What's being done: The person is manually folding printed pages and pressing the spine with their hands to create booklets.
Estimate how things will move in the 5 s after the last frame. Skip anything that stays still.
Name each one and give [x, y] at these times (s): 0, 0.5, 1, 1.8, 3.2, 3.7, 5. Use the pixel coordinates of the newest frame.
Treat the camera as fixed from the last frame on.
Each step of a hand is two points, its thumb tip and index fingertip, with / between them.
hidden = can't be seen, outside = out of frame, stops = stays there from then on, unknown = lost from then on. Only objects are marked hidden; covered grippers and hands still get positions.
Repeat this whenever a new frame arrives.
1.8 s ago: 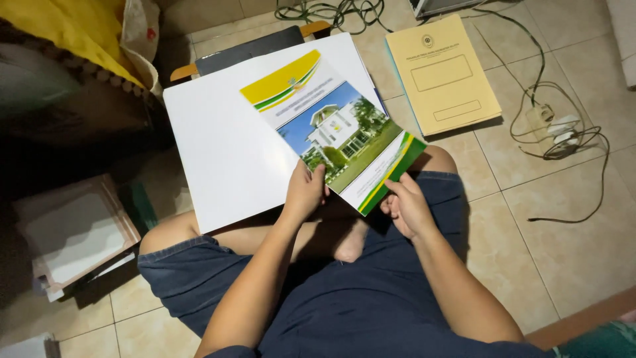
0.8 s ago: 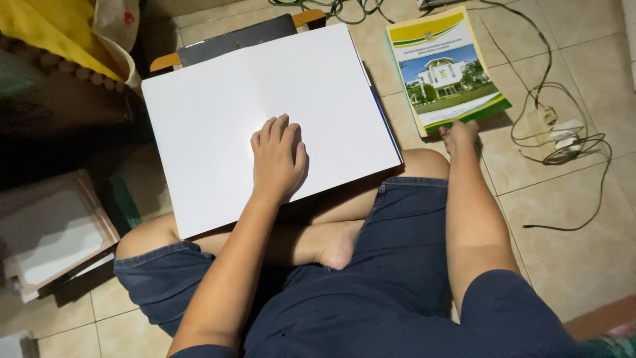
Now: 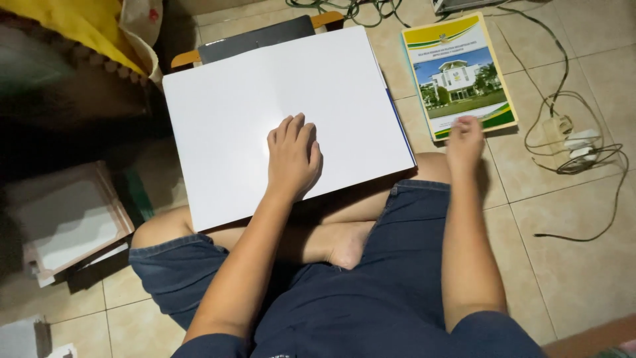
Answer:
green and yellow printed folder: [289, 121] [289, 121] [289, 121] [317, 127] [266, 134] stops
left hand: [316, 144]/[313, 128] [315, 143]/[312, 128] [297, 149]/[295, 132] [307, 144]/[314, 135] [311, 120]/[304, 95] [309, 119]/[299, 92] [298, 115]/[288, 91]
right hand: [456, 128]/[458, 123] [396, 150]/[409, 137] [408, 145]/[417, 129] [425, 177]/[383, 149] [317, 166]/[324, 136] [314, 164]/[313, 133] [311, 140]/[317, 114]

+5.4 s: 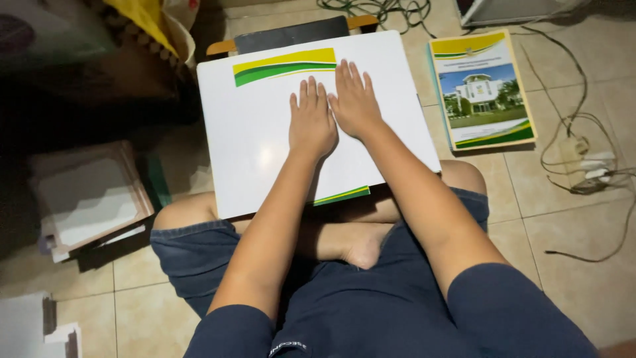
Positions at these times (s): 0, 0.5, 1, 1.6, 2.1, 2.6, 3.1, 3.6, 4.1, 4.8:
right hand: [331, 94]/[338, 66] [341, 134]/[348, 109] [327, 89]/[337, 63] [328, 75]/[334, 49] [341, 146]/[344, 119] [326, 80]/[329, 57] [332, 103]/[337, 77] [336, 117]/[344, 94] [325, 70]/[332, 48] [339, 132]/[345, 104]

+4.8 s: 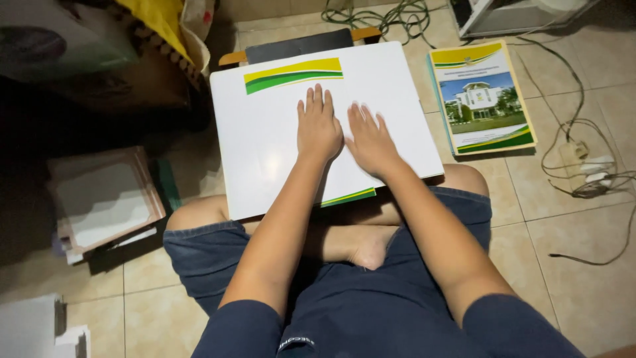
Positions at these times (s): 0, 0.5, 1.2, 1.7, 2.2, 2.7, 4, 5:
left hand: [331, 115]/[328, 92] [331, 115]/[327, 93] [332, 116]/[329, 94] [349, 120]/[345, 95] [351, 102]/[346, 81] [334, 118]/[331, 96] stops
right hand: [345, 138]/[350, 112] [348, 147]/[357, 123] [336, 92]/[344, 70] [355, 151]/[359, 127] [357, 150]/[360, 126] [340, 114]/[350, 91] [339, 130]/[344, 104] [336, 114]/[344, 89]

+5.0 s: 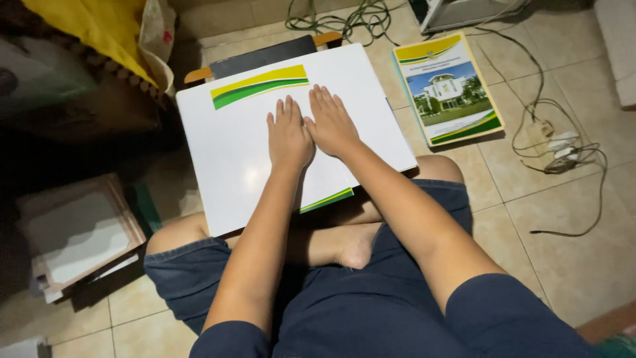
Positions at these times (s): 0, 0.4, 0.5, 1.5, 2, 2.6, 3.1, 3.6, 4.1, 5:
green and yellow printed folder: [277, 142] [276, 143] [276, 143] [279, 138] [279, 135] [281, 141] [294, 159] [335, 141] [356, 101] [463, 77]
left hand: [303, 123]/[295, 102] [300, 127]/[294, 101] [301, 127]/[294, 100] [335, 126]/[325, 106] [323, 84]/[313, 66] [331, 170]/[327, 145] [376, 263]/[373, 267] [375, 296]/[360, 277] [345, 203]/[357, 197] [308, 124]/[304, 119]
right hand: [305, 118]/[311, 93] [297, 83]/[303, 59] [300, 92]/[307, 67] [331, 173]/[337, 146] [333, 173]/[337, 145] [347, 178]/[351, 167] [346, 198]/[341, 193] [408, 155]/[408, 145] [382, 203]/[373, 194] [470, 136]/[477, 136]

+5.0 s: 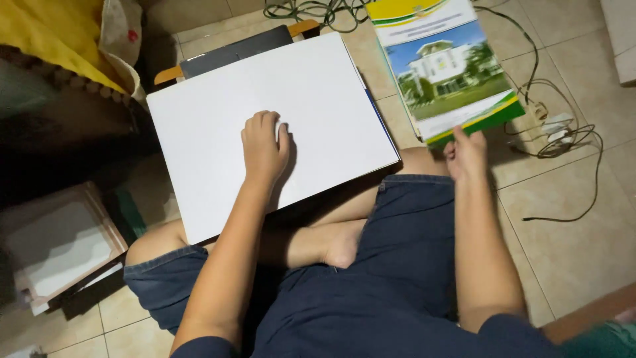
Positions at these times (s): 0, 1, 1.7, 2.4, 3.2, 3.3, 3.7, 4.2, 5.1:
green and yellow printed folder: [445, 66] [434, 74] [435, 73] [430, 78] stops
green and yellow printed folder: [274, 134] [274, 134] [274, 134] [274, 134] [261, 134] [256, 138] [256, 145] stops
left hand: [282, 126]/[278, 120] [280, 133]/[278, 121] [282, 131]/[279, 120] [295, 158]/[287, 136] [185, 151]/[214, 134] [127, 167]/[177, 148] [223, 175]/[196, 160] [285, 120]/[279, 97] [275, 120]/[266, 95]
right hand: [457, 127]/[464, 126] [443, 117]/[451, 119] [449, 114]/[453, 122] [377, 142]/[391, 129] [323, 153]/[309, 133] [320, 150]/[312, 137] [314, 161]/[307, 136] [317, 159]/[304, 140] [283, 122]/[286, 97]

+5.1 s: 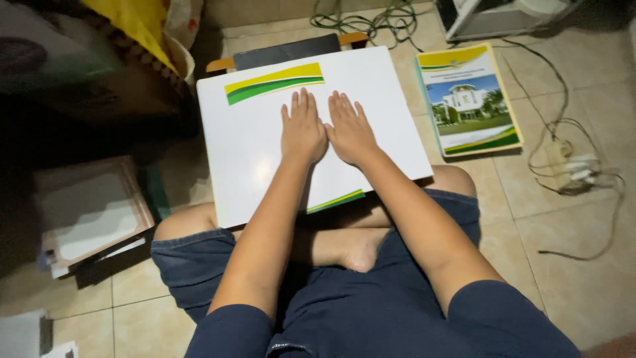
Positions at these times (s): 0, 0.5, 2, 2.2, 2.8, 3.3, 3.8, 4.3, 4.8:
right hand: [326, 122]/[331, 99] [325, 122]/[327, 99] [320, 110]/[323, 86] [317, 98]/[321, 74] [318, 103]/[326, 80] [327, 131]/[331, 107] [316, 98]/[319, 75] [324, 126]/[325, 101] [314, 98]/[317, 75]

